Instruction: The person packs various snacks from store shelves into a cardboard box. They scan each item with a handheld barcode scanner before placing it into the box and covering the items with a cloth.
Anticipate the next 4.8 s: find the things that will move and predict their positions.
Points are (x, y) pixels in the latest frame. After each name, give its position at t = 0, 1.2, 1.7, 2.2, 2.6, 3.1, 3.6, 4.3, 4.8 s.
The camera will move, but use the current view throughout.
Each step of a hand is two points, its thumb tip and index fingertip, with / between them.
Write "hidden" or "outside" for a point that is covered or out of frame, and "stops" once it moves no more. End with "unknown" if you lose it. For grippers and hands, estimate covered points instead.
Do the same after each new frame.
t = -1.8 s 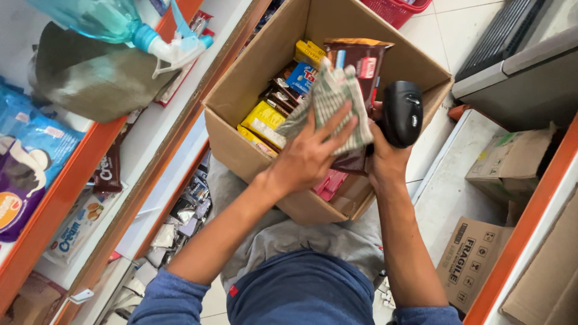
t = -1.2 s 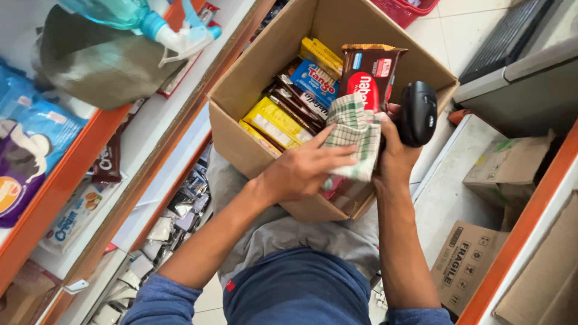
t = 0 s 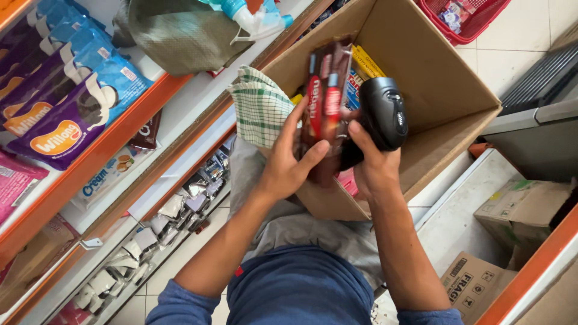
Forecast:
black handheld barcode scanner: (383, 114) (322, 150) (340, 130) (315, 67) outside outside outside (130, 25) (385, 49)
brown Nabati wafer pack: (325, 108) (239, 88) (255, 132) (194, 115) outside outside outside outside hidden
left hand: (324, 147)/(305, 99) (244, 106)/(240, 90) (270, 139)/(253, 113) (234, 176)/(219, 172) (90, 199)/(67, 211) outside outside (60, 139)/(14, 127) (341, 95)/(340, 86)
right hand: (352, 127)/(356, 112) (295, 167)/(296, 156) (321, 149)/(317, 122) (270, 111)/(276, 60) (46, 34)/outside outside outside (60, 66)/(36, 0) (358, 56)/(370, 55)

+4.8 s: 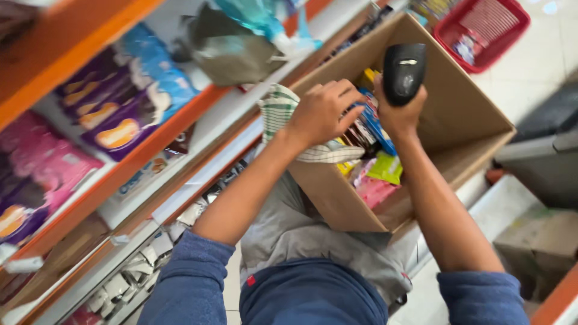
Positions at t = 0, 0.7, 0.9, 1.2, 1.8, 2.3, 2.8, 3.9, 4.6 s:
black handheld barcode scanner: (403, 73) (346, 140) (338, 149) (336, 144) (336, 148) (336, 151) (394, 132) (410, 155) (413, 150)
yellow Nabati wafer pack: (346, 165) (346, 165) (346, 165) (346, 165) (346, 165) (365, 131) (384, 97) (370, 90) (373, 97)
left hand: (360, 113)/(359, 104) (342, 152)/(324, 140) (342, 151)/(325, 141) (341, 151)/(325, 140) (343, 147)/(326, 137) (350, 132)/(341, 128) (357, 100)/(344, 96) (376, 107)/(377, 102) (379, 118)/(381, 108)
right hand: (377, 79)/(388, 78) (346, 160)/(353, 152) (339, 166)/(345, 159) (334, 161)/(340, 153) (336, 163)/(343, 158) (338, 162)/(345, 158) (381, 152)/(388, 128) (386, 158)/(390, 151) (391, 153)/(395, 148)

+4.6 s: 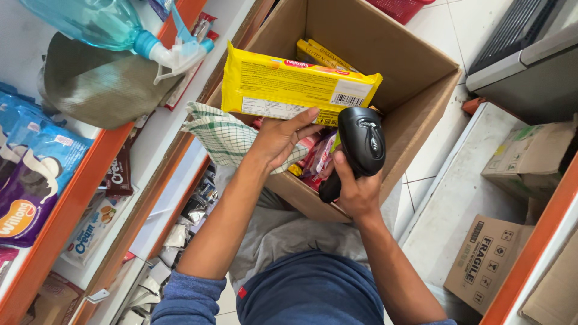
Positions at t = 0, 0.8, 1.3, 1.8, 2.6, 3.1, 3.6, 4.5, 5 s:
black handheld barcode scanner: (360, 143) (377, 122) (257, 36) outside hidden hidden (304, 12) (333, 50) (338, 88)
yellow Nabati wafer pack: (298, 88) (318, 144) (149, 105) outside hidden hidden outside hidden hidden
blue Tango wafer pack: (292, 131) (292, 131) (292, 131) (292, 131) (292, 131) (292, 131) (292, 131) (320, 79) (316, 75)
left hand: (312, 112)/(314, 95) (315, 141)/(319, 113) (175, 270)/(179, 290) outside unknown
right hand: (336, 155)/(339, 145) (351, 140)/(359, 109) (193, 122)/(200, 27) outside unknown

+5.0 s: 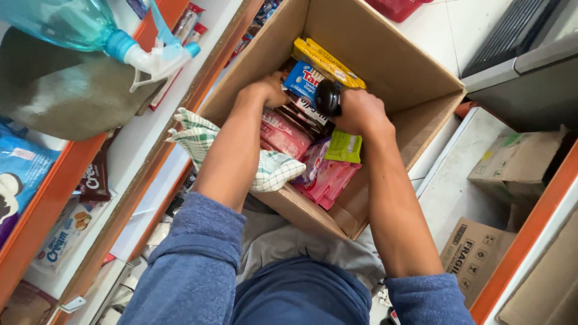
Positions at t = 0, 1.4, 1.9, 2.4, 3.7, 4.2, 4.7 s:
black handheld barcode scanner: (328, 97) (333, 75) (321, 54) (322, 86) (368, 135) (385, 131) (373, 135)
green and white checked cloth: (248, 161) (248, 161) (248, 161) (248, 161) (265, 91) (304, 118) (295, 122)
blue Tango wafer pack: (305, 83) (313, 80) (297, 78) (262, 108) (306, 165) (309, 116) (293, 127)
left hand: (290, 101)/(286, 79) (304, 84)/(306, 62) (296, 88)/(283, 27) (294, 187)/(324, 164) (272, 98)/(262, 78) (307, 168)/(298, 142) (288, 149)/(284, 120)
right hand: (335, 118)/(344, 106) (331, 99)/(344, 87) (306, 77)/(309, 74) (307, 128)/(306, 98) (321, 172)/(339, 136) (334, 160)/(360, 128) (327, 165)/(344, 134)

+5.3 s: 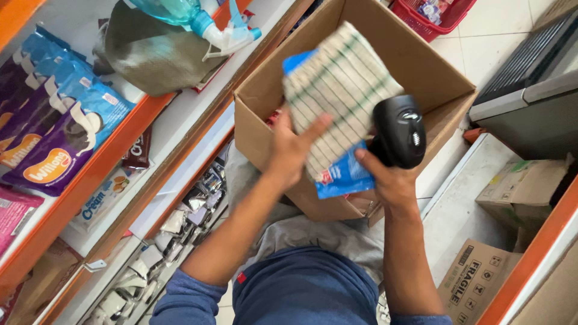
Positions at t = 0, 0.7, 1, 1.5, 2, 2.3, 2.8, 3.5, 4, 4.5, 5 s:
black handheld barcode scanner: (398, 132) (414, 115) (404, 116) (362, 149) (321, 153) (321, 154) (362, 121) (266, 63) hidden hidden hidden
green and white checked cloth: (340, 95) (277, 83) (246, 105) stops
blue Tango wafer pack: (332, 126) (345, 102) (338, 107) (298, 139) (259, 152) (258, 157) (283, 158) (73, 107) hidden hidden hidden
left hand: (324, 115)/(315, 95) (266, 117)/(238, 88) (282, 124)/(271, 111) (288, 127)/(291, 110) (268, 147)/(263, 129) (268, 151)/(262, 131) (269, 175)/(258, 148) (184, 219)/(185, 240) unknown
right hand: (356, 153)/(376, 121) (367, 132)/(387, 115) (362, 133)/(380, 116) (345, 175)/(344, 152) (318, 184)/(320, 151) (313, 180)/(316, 152) (364, 148)/(341, 137) (221, 149)/(224, 83) unknown

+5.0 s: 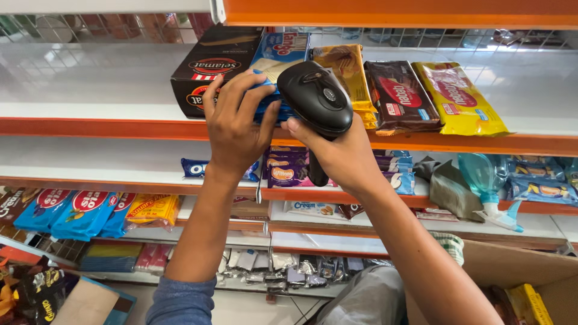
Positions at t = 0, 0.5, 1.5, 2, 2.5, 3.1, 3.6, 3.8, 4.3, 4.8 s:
black handheld barcode scanner: (314, 99) (439, 213) outside outside outside outside outside outside outside outside
blue Tango wafer pack: (278, 61) (278, 81) hidden hidden hidden hidden hidden hidden hidden hidden
left hand: (277, 101)/(270, 91) (399, 194)/(400, 189) outside outside outside outside outside outside outside/(557, 304) outside/(564, 317)
right hand: (292, 128)/(293, 112) (399, 206)/(410, 188) outside outside outside outside outside outside outside outside

